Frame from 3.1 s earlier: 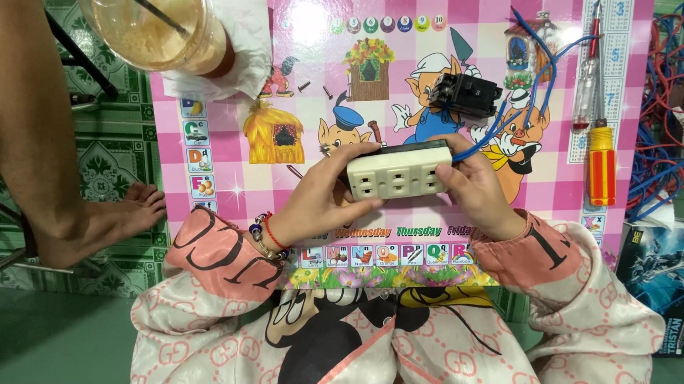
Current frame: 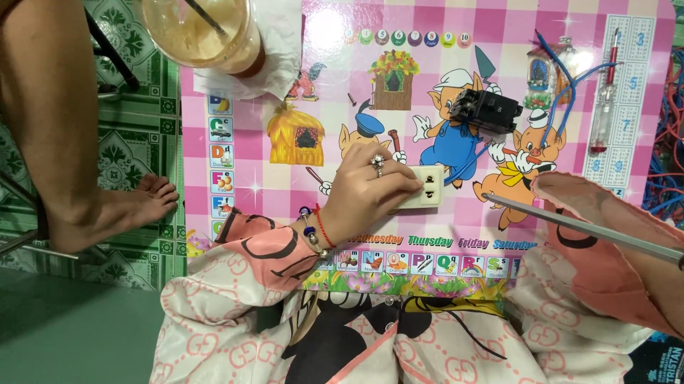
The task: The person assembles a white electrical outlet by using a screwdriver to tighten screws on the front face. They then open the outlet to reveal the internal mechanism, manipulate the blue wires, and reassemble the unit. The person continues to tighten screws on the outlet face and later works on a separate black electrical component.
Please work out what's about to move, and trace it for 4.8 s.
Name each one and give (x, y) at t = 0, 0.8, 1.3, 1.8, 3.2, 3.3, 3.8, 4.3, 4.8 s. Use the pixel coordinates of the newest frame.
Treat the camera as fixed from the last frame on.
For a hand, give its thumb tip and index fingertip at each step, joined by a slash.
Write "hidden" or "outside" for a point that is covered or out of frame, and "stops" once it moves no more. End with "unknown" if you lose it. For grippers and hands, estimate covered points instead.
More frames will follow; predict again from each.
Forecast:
white electrical outlet with blue wires: (400, 187) (400, 196) (401, 192) (401, 192) (403, 196) (403, 196) (403, 196) (404, 197) (416, 196)
yellow and red screwdriver: (631, 239) (594, 230) (588, 224) (582, 215) (544, 210) (545, 210) (530, 220) (537, 237) (564, 179)
left hand: (419, 185)/(415, 185) (425, 224)/(416, 198) (362, 107)/(363, 99) (366, 124)/(367, 121) (420, 219)/(430, 186) (420, 219)/(430, 186) (423, 218)/(431, 185) (436, 215)/(445, 179) (449, 201)/(454, 178)
right hand: outside/(290, 7) (575, 218)/(576, 188) unknown

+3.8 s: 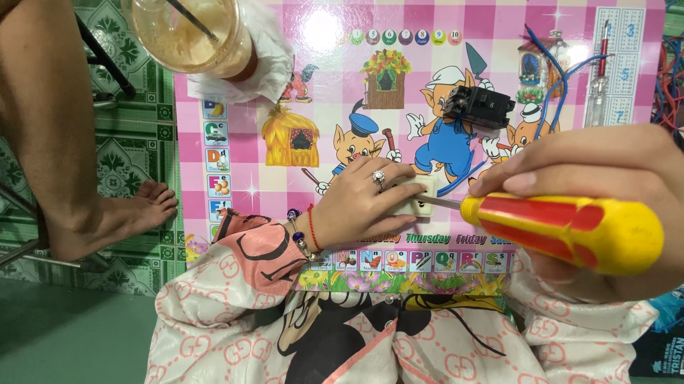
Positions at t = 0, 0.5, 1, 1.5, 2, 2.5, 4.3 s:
yellow and red screwdriver: (510, 218) (517, 236) (538, 177) (548, 205) (547, 225) (545, 232) (540, 239)
left hand: (413, 217)/(420, 184) (426, 214)/(433, 177) (438, 199)/(442, 176) (439, 202)/(436, 189) (435, 202)/(435, 191) (433, 202)/(435, 191) (430, 202)/(427, 193)
right hand: (527, 254)/(513, 185) (500, 263)/(550, 242) (651, 204)/(562, 110) (588, 248)/(580, 133) (617, 225)/(606, 185) (602, 284)/(631, 188) (607, 218)/(537, 232)

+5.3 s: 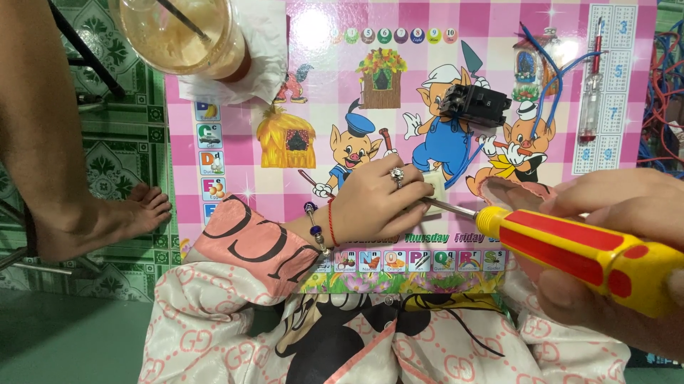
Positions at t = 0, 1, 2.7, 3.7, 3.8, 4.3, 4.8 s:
yellow and red screwdriver: (529, 236) (507, 241) (521, 238) (508, 265) (507, 267) (512, 263) (515, 264)
right hand: (545, 285)/(587, 209) (491, 293)/(513, 222) (497, 266)/(525, 232) (460, 263)/(522, 236) (458, 267)/(517, 236) (462, 265)/(525, 231) (464, 266)/(530, 267)

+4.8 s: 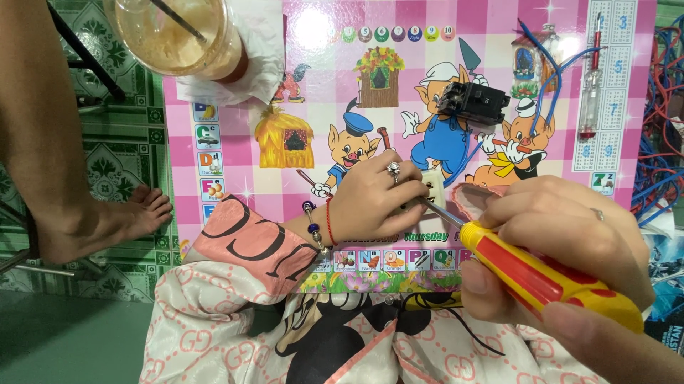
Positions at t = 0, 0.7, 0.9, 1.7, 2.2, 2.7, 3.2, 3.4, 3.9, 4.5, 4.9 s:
yellow and red screwdriver: (511, 263) (501, 271) (499, 271) (498, 274) (494, 279) (487, 288) (489, 284) (492, 277) (519, 226) (531, 229) (521, 241)
right hand: (461, 265)/(525, 267) (450, 274)/(495, 234) (451, 271)/(493, 234) (448, 280)/(484, 241) (440, 286)/(479, 248) (433, 301)/(464, 266) (438, 291)/(473, 257) (446, 317)/(482, 273) (512, 261)/(577, 229) (604, 233)/(576, 172) (569, 307)/(585, 235)

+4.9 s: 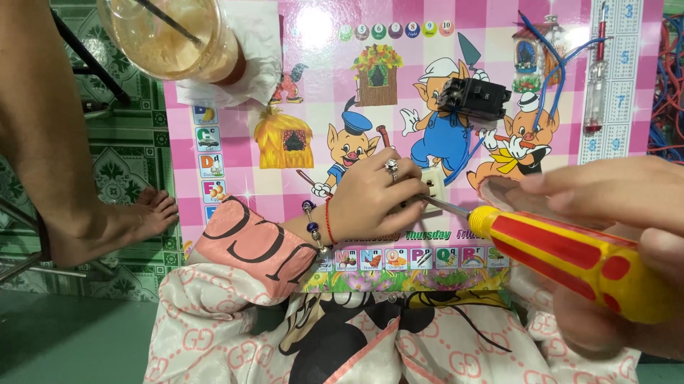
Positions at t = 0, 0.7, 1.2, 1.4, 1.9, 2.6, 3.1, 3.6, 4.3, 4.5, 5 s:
yellow and red screwdriver: (522, 238) (531, 239) (526, 249) (523, 251) (525, 253) (511, 244) (499, 244) (492, 251) (492, 251) (494, 251) (488, 256)
right hand: (573, 305)/(585, 231) (606, 257)/(582, 203) (545, 319)/(600, 262) (537, 327)/(575, 260) (521, 330)/(579, 248) (552, 301)/(531, 216) (480, 287)/(568, 288) (454, 309)/(538, 311) (470, 323)/(523, 254) (468, 312)/(541, 299) (446, 309)/(530, 327)

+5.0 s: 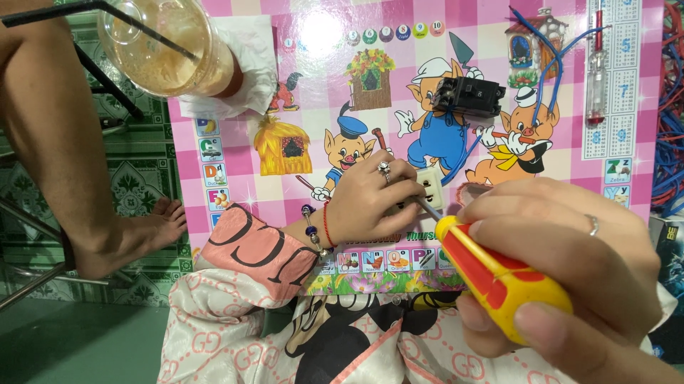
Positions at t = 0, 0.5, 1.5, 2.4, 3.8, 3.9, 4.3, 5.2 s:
yellow and red screwdriver: (471, 256) (457, 273) (453, 280) (457, 272) hidden (487, 250) (473, 248) (499, 238)
right hand: (438, 309)/(500, 326) (473, 352)/(449, 263) (459, 364)/(449, 276) (463, 351)/(448, 261) unknown

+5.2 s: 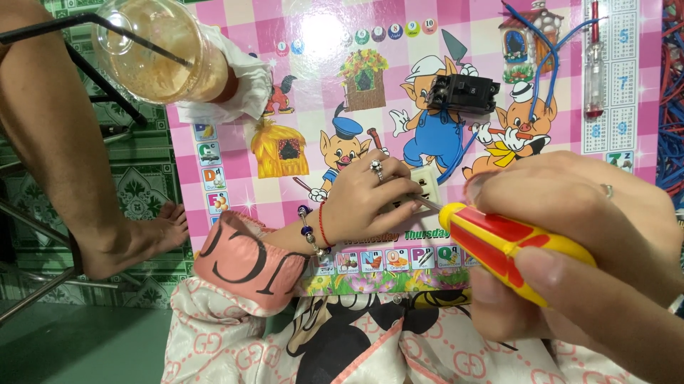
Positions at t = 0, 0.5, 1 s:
yellow and red screwdriver: (484, 236) (484, 237) (515, 212)
right hand: (459, 277)/(518, 277) (458, 245)/(509, 249) (498, 233)/(522, 205)

